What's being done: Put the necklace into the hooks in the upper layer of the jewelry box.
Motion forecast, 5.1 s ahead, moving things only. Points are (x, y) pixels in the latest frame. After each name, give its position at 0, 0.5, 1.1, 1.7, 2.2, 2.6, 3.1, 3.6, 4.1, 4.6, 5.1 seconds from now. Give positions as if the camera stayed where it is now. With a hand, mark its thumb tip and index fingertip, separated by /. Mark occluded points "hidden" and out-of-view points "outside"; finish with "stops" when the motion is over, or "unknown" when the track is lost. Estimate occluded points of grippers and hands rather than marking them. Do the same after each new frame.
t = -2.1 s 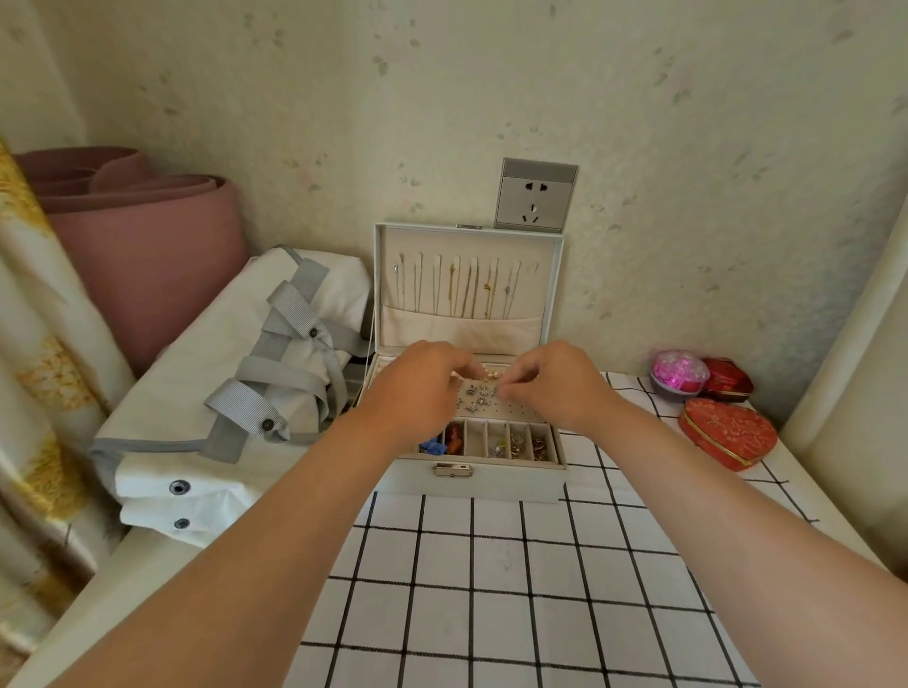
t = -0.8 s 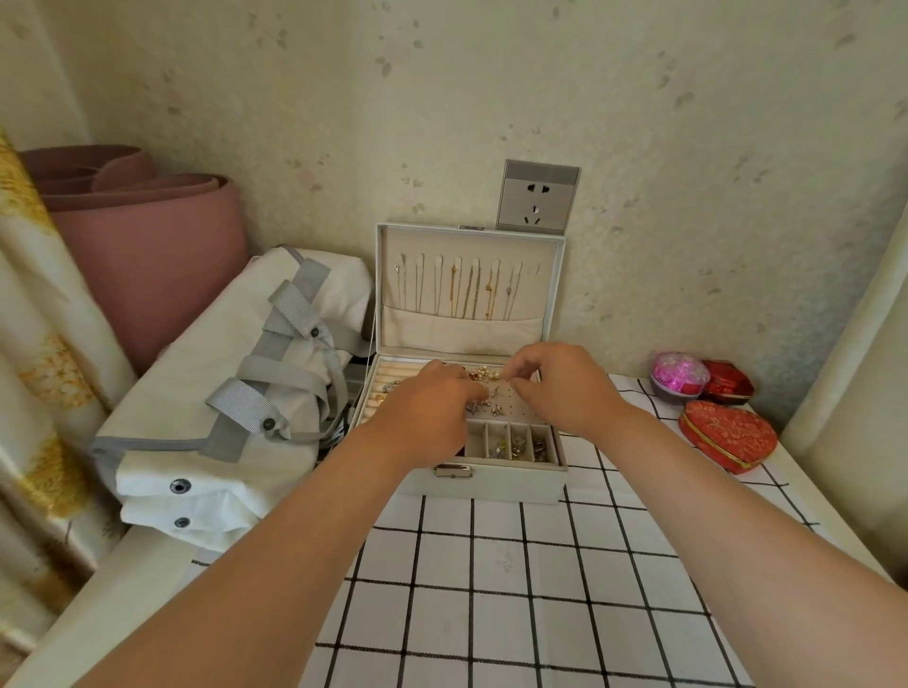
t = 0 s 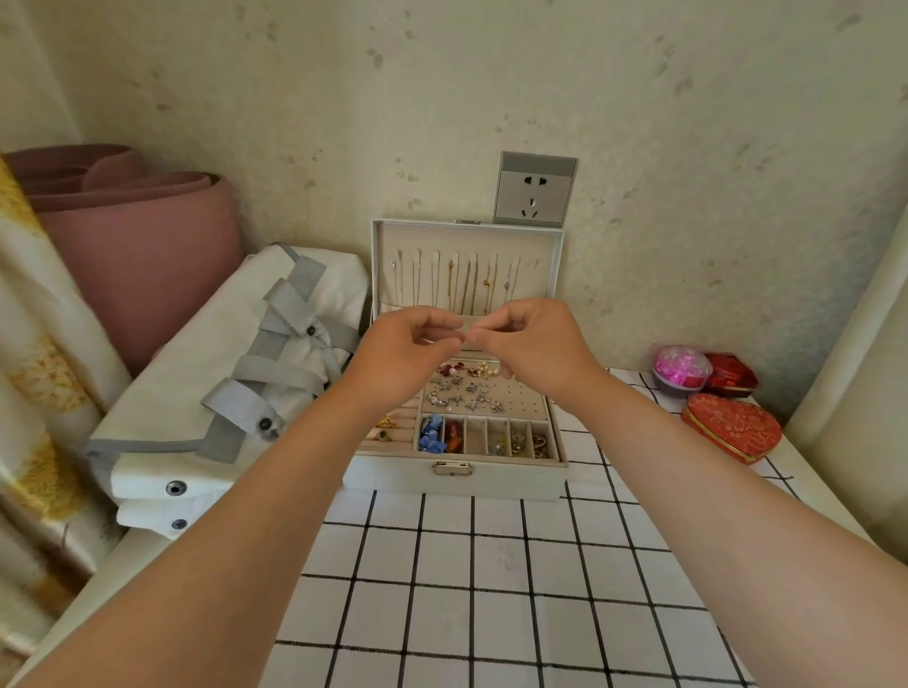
small silver stud earring: (465, 335) (461, 329) (460, 324) (491, 377) (494, 380) (496, 381) hidden hidden hidden hidden hidden
round crystal stud earring: hidden hidden hidden hidden hidden hidden (662, 523) (662, 523) (662, 523) (666, 524) (629, 437)
round crystal stud earring: hidden hidden hidden hidden hidden hidden (760, 545) (760, 545) (760, 545) (749, 535) (657, 443)
left hand: (459, 340)/(465, 320) (458, 328)/(462, 319) (455, 319)/(464, 323) (484, 401)/(482, 374) (487, 401)/(484, 373) (491, 399)/(487, 373) (617, 427)/(616, 411) (685, 515)/(686, 509) (654, 501)/(700, 508) (702, 530)/(699, 528) (656, 445)/(663, 442)
right hand: (468, 333)/(472, 334) (466, 320)/(461, 323) (468, 325)/(464, 312) (499, 372)/(495, 379) (508, 381)/(493, 379) (506, 375)/(499, 370) (640, 417)/(628, 412) (759, 508)/(728, 491) (773, 513)/(736, 512) (748, 534)/(739, 529) (651, 448)/(647, 421)

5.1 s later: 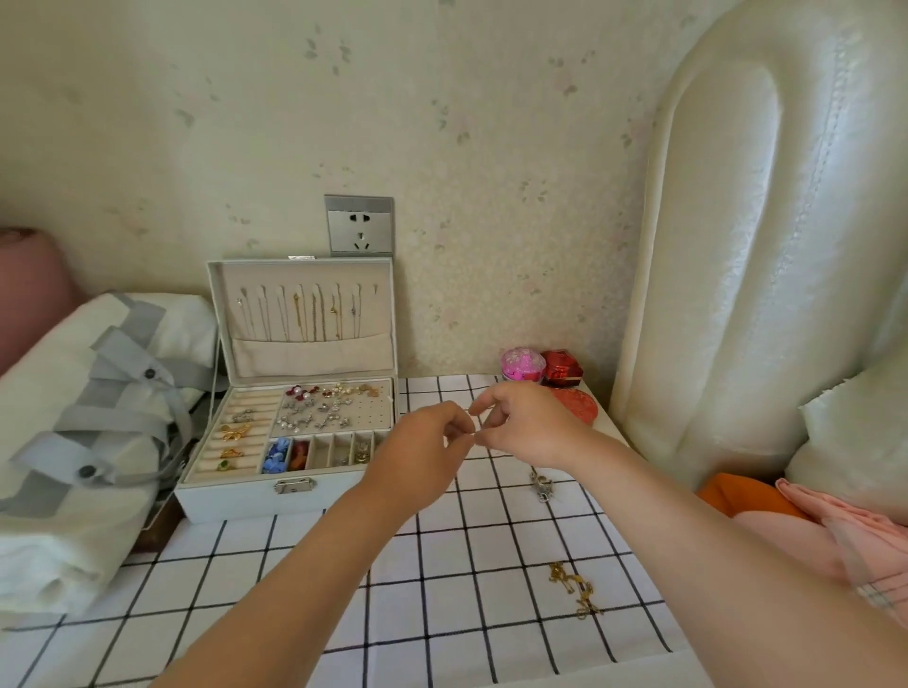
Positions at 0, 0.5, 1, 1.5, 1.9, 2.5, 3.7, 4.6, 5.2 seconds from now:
round crystal stud earring: (470, 433) (377, 439) (349, 379) (333, 374) (337, 385) (340, 378) (397, 392) (393, 405) hidden
round crystal stud earring: (477, 433) (371, 438) (346, 384) (366, 372) (369, 394) (368, 394) hidden hidden hidden
left hand: (470, 435)/(476, 431) (366, 443)/(371, 444) (333, 378)/(339, 384) (314, 368)/(315, 374) (324, 380)/(320, 383) (322, 373)/(328, 378) (360, 423)/(364, 403) (379, 424)/(378, 393) (386, 406)/(386, 376)
right hand: (471, 438)/(468, 415) (366, 461)/(358, 429) (340, 400)/(343, 377) (366, 371)/(364, 368) (376, 388)/(374, 393) (377, 389)/(367, 391) (385, 386)/(381, 393) (380, 405)/(375, 405) (412, 388)/(408, 383)

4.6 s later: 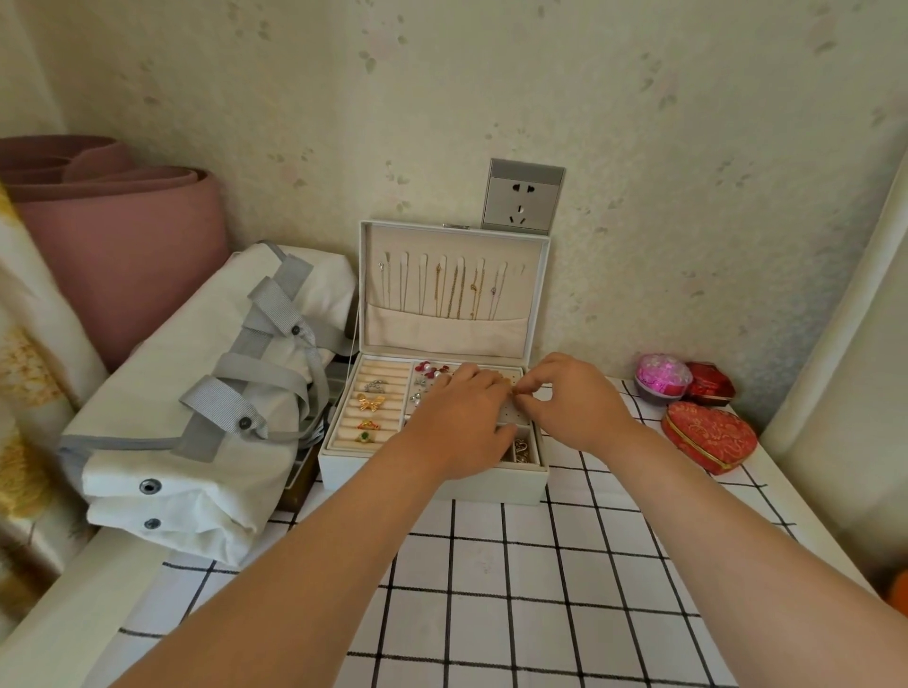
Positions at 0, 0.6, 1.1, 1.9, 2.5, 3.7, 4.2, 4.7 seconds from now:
silver hoop earrings: hidden hidden (708, 479) (697, 509) (679, 477) (595, 447) (457, 417) (454, 409)
left hand: (521, 419)/(516, 383) (536, 402)/(532, 367) (668, 455)/(675, 433) (688, 521)/(692, 511) (676, 484)/(684, 465) (578, 423)/(590, 418) (445, 396)/(455, 395) (452, 399)/(457, 396)
right hand: (515, 397)/(510, 396) (557, 384)/(550, 378) (720, 465)/(702, 454) (703, 517)/(685, 502) (676, 489)/(677, 464) (607, 443)/(603, 451) (462, 427)/(466, 430) (455, 414)/(447, 409)

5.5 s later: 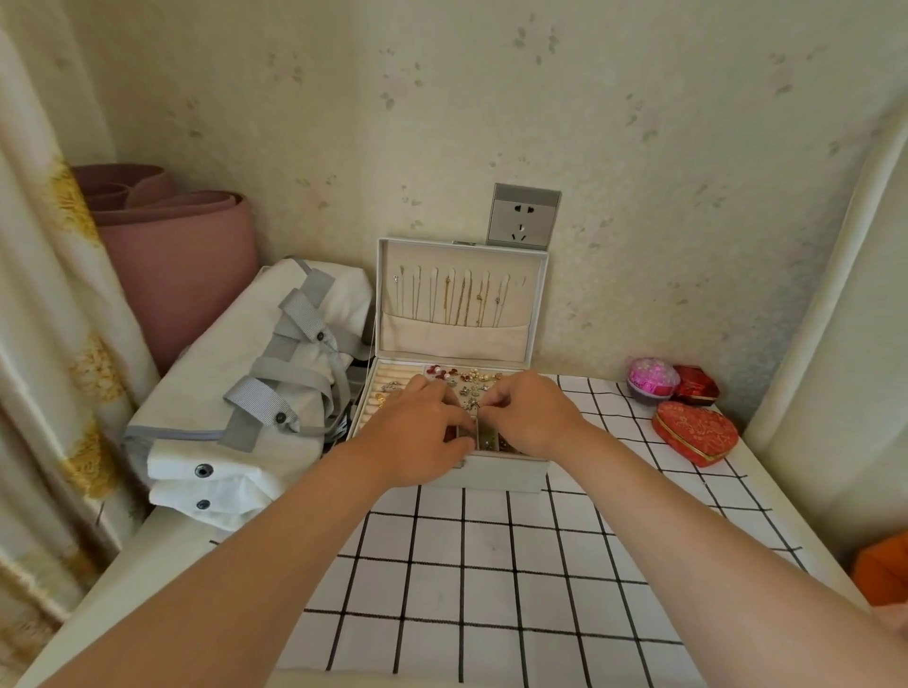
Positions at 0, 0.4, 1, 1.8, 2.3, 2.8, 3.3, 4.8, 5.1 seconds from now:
silver hoop earrings: (475, 416) (468, 421) (465, 425) (466, 430) stops
silver ring: hidden hidden hidden hidden (663, 512) (663, 512) (663, 512) (636, 506) (634, 502)
left hand: (476, 436)/(480, 426) (469, 437)/(475, 425) (457, 443)/(472, 420) (501, 424)/(502, 400) (646, 495)/(652, 485) (630, 500)/(642, 497) (632, 491)/(646, 475) (620, 492)/(626, 489) (618, 489)/(630, 491)
right hand: (482, 409)/(476, 418) (476, 412)/(471, 427) (474, 415)/(466, 428) (543, 418)/(527, 420) (671, 505)/(648, 493) (657, 522)/(651, 508) (652, 489)/(646, 490) (638, 524)/(636, 518) (658, 516)/(646, 505)

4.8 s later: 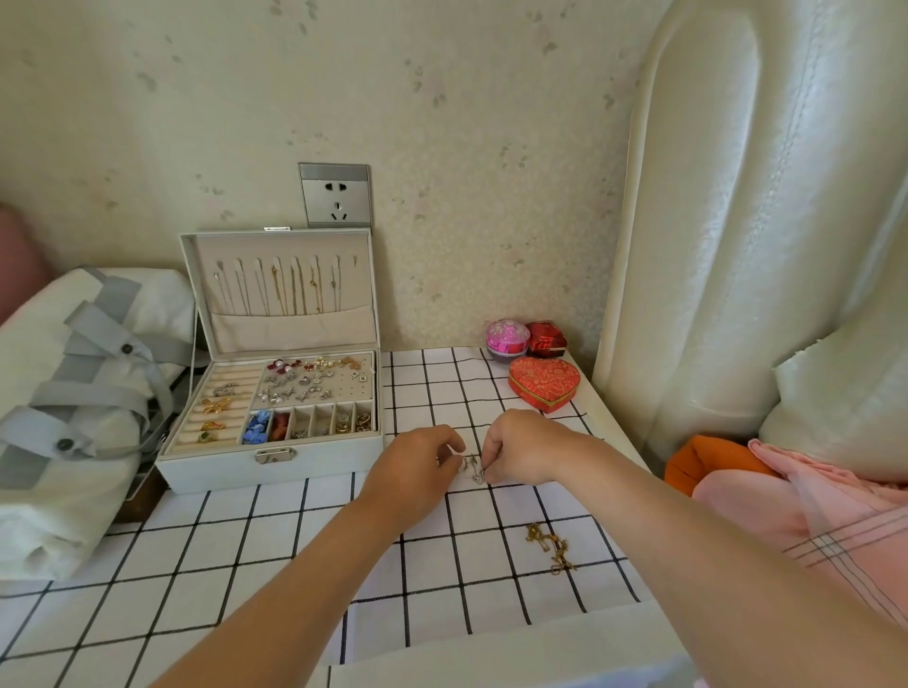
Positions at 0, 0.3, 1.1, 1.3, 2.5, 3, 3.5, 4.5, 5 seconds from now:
silver ring: (465, 461) (464, 458) (430, 417) (388, 399) (246, 381) (175, 366) (223, 349) (242, 382) (246, 363)
left hand: (458, 451)/(465, 448) (457, 448)/(470, 448) (426, 415)/(436, 405) (383, 390)/(392, 386) (247, 384)/(251, 379) (180, 370)/(180, 366) (176, 383)/(185, 363) (219, 415)/(222, 387) (222, 393)/(222, 360)
right hand: (481, 478)/(480, 472) (499, 467)/(488, 458) (451, 422)/(448, 412) (416, 382)/(413, 374) (288, 374)/(280, 379) (176, 367)/(172, 358) (224, 348)/(215, 345) (243, 378)/(226, 382) (240, 370)/(219, 355)

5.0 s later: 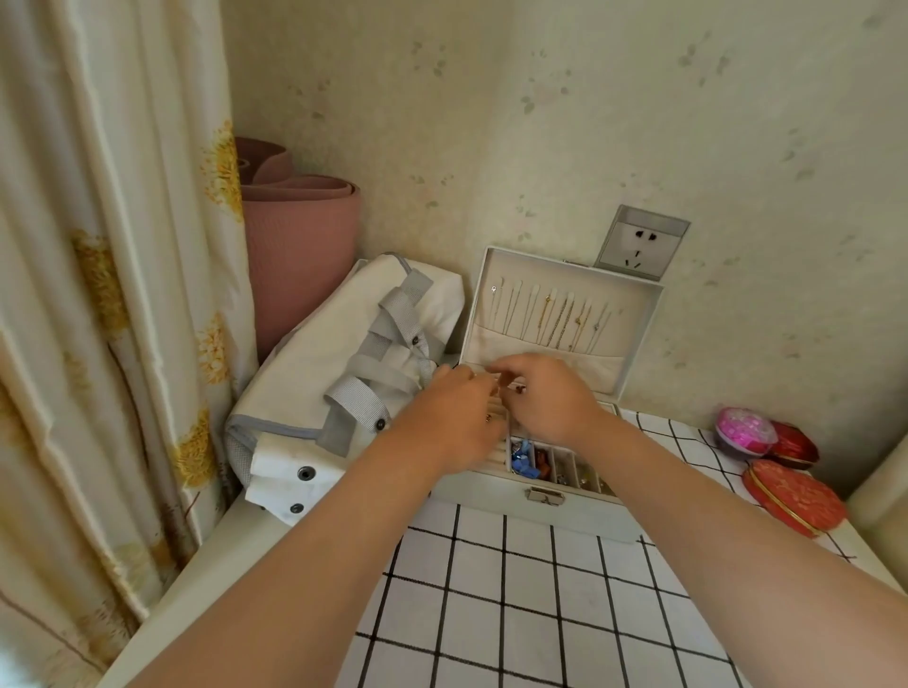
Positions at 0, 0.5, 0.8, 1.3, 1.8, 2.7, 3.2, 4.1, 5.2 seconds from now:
small silver earring: (721, 586) (721, 586) (721, 586) (721, 586) (725, 581) (637, 463) (606, 436) (592, 412) (611, 411)
small silver earring: (769, 591) (769, 591) (769, 591) (769, 591) (769, 591) (666, 468) (634, 443) (626, 436) hidden
left hand: (508, 415)/(500, 378) (645, 486)/(643, 463) (753, 564)/(755, 538) (742, 586)/(748, 585) (744, 577)/(745, 580) (650, 467)/(667, 469) (615, 438)/(624, 443) (594, 411)/(604, 406) (621, 410)/(614, 403)
right hand: (503, 390)/(483, 368) (690, 483)/(677, 476) (768, 558)/(751, 543) (792, 586)/(764, 560) (769, 565)/(756, 563) (655, 478)/(653, 452) (644, 463)/(628, 431) (637, 437)/(641, 456) (622, 421)/(617, 408)

